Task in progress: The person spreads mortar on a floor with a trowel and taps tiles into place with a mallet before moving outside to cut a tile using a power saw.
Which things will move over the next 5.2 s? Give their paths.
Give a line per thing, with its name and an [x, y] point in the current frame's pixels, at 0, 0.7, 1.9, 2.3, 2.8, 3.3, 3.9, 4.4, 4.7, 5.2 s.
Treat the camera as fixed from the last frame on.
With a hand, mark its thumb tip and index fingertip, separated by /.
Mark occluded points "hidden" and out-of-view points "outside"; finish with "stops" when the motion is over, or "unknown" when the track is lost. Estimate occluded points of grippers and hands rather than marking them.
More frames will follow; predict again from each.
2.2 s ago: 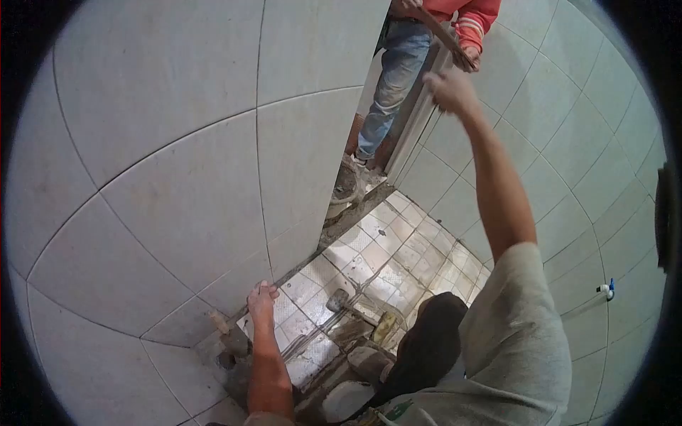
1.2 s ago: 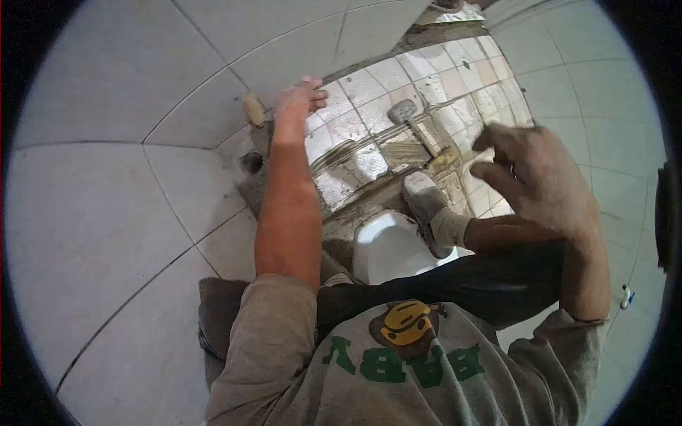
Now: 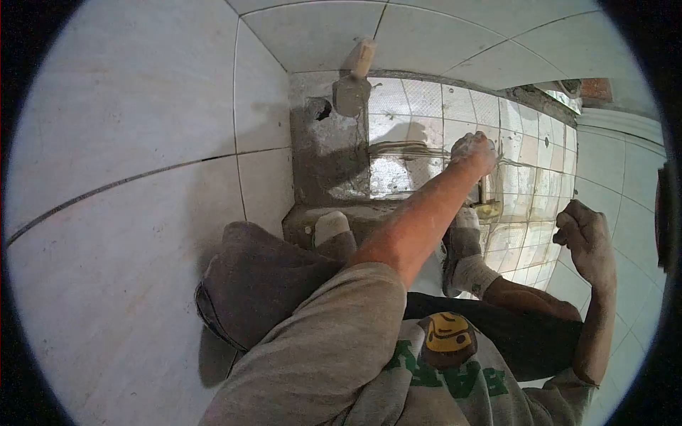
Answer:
left hand: [494, 154]/[475, 138] [461, 148]/[445, 142] [454, 143]/[439, 139] [447, 147]/[441, 138] [447, 145]/[442, 139] [447, 144]/[442, 139] [452, 141]/[437, 137] [445, 145]/[440, 138] stops
right hand: [561, 219]/[562, 225] [543, 217]/[545, 211] [541, 216]/[543, 216] [541, 216]/[542, 215] stops

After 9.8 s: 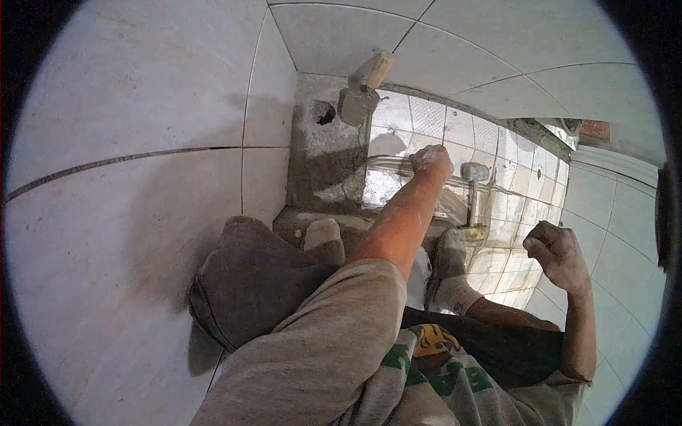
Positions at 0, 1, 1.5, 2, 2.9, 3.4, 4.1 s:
left hand: [447, 164]/[435, 159] [441, 163]/[433, 157] [441, 163]/[431, 158] [441, 163]/[433, 158] [432, 170]/[426, 158] [433, 166]/[427, 157] [370, 126]/[357, 134]
right hand: [530, 244]/[533, 247] [529, 244]/[533, 247] [531, 244]/[534, 246] [529, 244]/[533, 247] [539, 246]/[540, 243] [540, 255]/[538, 245] [554, 247]/[558, 244]

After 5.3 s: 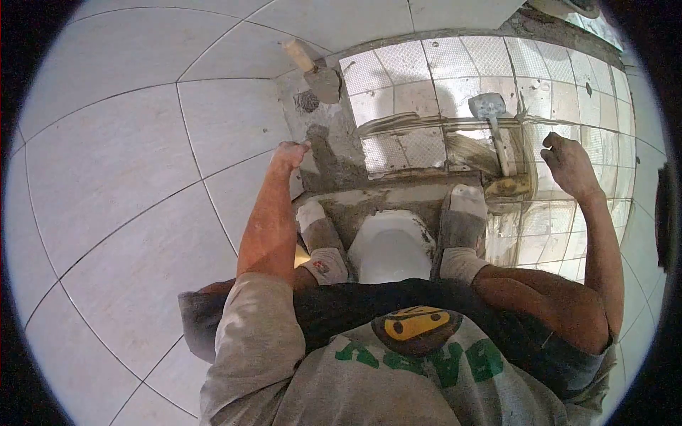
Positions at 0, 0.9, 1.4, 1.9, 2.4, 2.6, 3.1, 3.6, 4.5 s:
left hand: [307, 144]/[300, 153] [302, 152]/[299, 163] [306, 154]/[298, 158] [315, 154]/[307, 157] [324, 148]/[320, 150] [334, 148]/[327, 147] [336, 144]/[329, 144] stops
right hand: [548, 151]/[550, 145] [538, 151]/[544, 155] [539, 148]/[543, 150] [540, 154]/[543, 154] [541, 153]/[541, 149] [539, 153]/[540, 150] [540, 154]/[539, 153] stops

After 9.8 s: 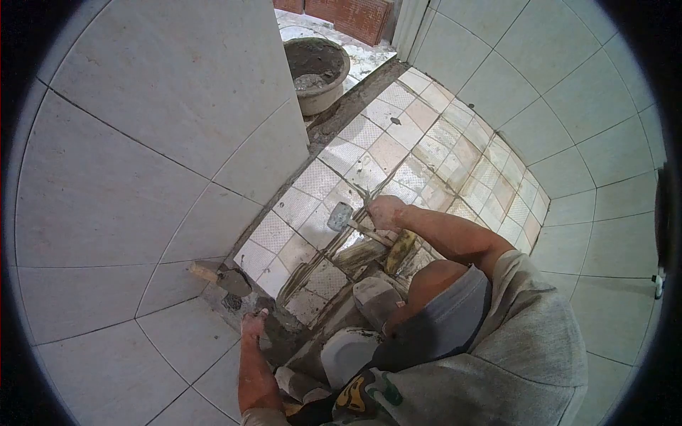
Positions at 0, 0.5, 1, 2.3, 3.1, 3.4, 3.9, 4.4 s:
right hand: [378, 226]/[379, 218] [377, 227]/[379, 219] [378, 221]/[379, 219] [370, 230]/[377, 219] [370, 229]/[375, 219] [374, 226]/[375, 220] [368, 227]/[374, 218] [365, 230]/[375, 217]

